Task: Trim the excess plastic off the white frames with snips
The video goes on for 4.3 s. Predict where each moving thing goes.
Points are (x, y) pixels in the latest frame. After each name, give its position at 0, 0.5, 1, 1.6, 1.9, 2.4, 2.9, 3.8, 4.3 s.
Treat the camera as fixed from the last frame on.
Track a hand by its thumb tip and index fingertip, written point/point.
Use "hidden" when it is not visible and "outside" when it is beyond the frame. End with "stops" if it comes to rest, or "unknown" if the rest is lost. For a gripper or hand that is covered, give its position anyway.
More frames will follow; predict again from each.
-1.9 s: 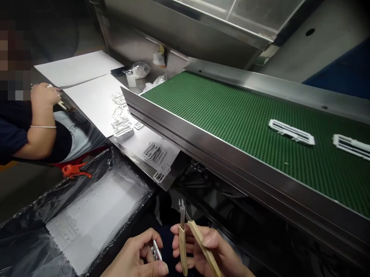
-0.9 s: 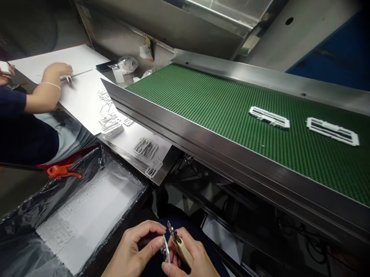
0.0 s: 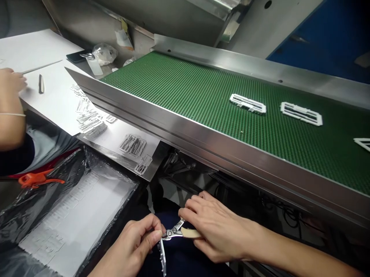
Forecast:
snips with cream handles: (183, 230) (181, 232) (180, 231) (185, 224) (188, 222) (189, 220) (190, 232) (189, 218) (185, 219)
white plastic frame: (162, 255) (164, 259) (164, 259) (165, 242) (167, 236) (166, 245) (163, 251) (151, 235) (153, 239)
left hand: (165, 227)/(157, 243) (166, 229)/(159, 245) (166, 231)/(157, 248) (164, 223)/(164, 227) (172, 244)/(166, 223) (165, 228)/(168, 224) (165, 227)/(164, 238) (148, 205)/(165, 204) (150, 208)/(172, 225)
right hand: (199, 238)/(187, 227) (194, 238)/(191, 226) (193, 231)/(194, 227) (195, 229)/(196, 229) (203, 228)/(194, 220) (205, 231)/(195, 220) (208, 245)/(194, 232) (186, 230)/(187, 211) (181, 229)/(185, 212)

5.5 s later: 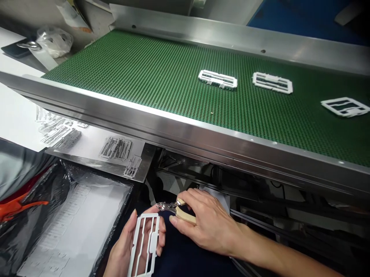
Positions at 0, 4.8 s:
snips with cream handles: (179, 210) (165, 224)
white plastic frame: (218, 79) (149, 246)
right hand: (175, 217)/(180, 211) (153, 254)/(158, 238)

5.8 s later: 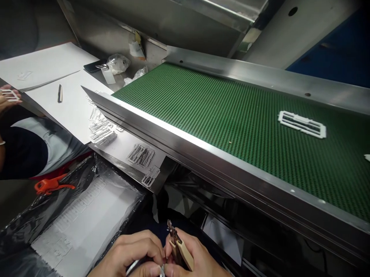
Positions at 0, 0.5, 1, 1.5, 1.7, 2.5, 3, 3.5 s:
snips with cream handles: (179, 246) (192, 258) (191, 268) (193, 268) (193, 268) (195, 267) (197, 268) (205, 242)
white plastic frame: hidden (142, 261) (148, 264) (152, 257) (152, 254) (158, 252) (162, 251) (162, 254)
white plastic frame: (162, 272) (163, 274) outside outside outside (172, 276) outside (178, 263)
right hand: (164, 276)/(170, 259) (206, 275)/(188, 256) outside/(197, 262) outside/(198, 252) outside/(198, 253) (212, 262)/(199, 247) (218, 274)/outside (219, 255)/(213, 249)

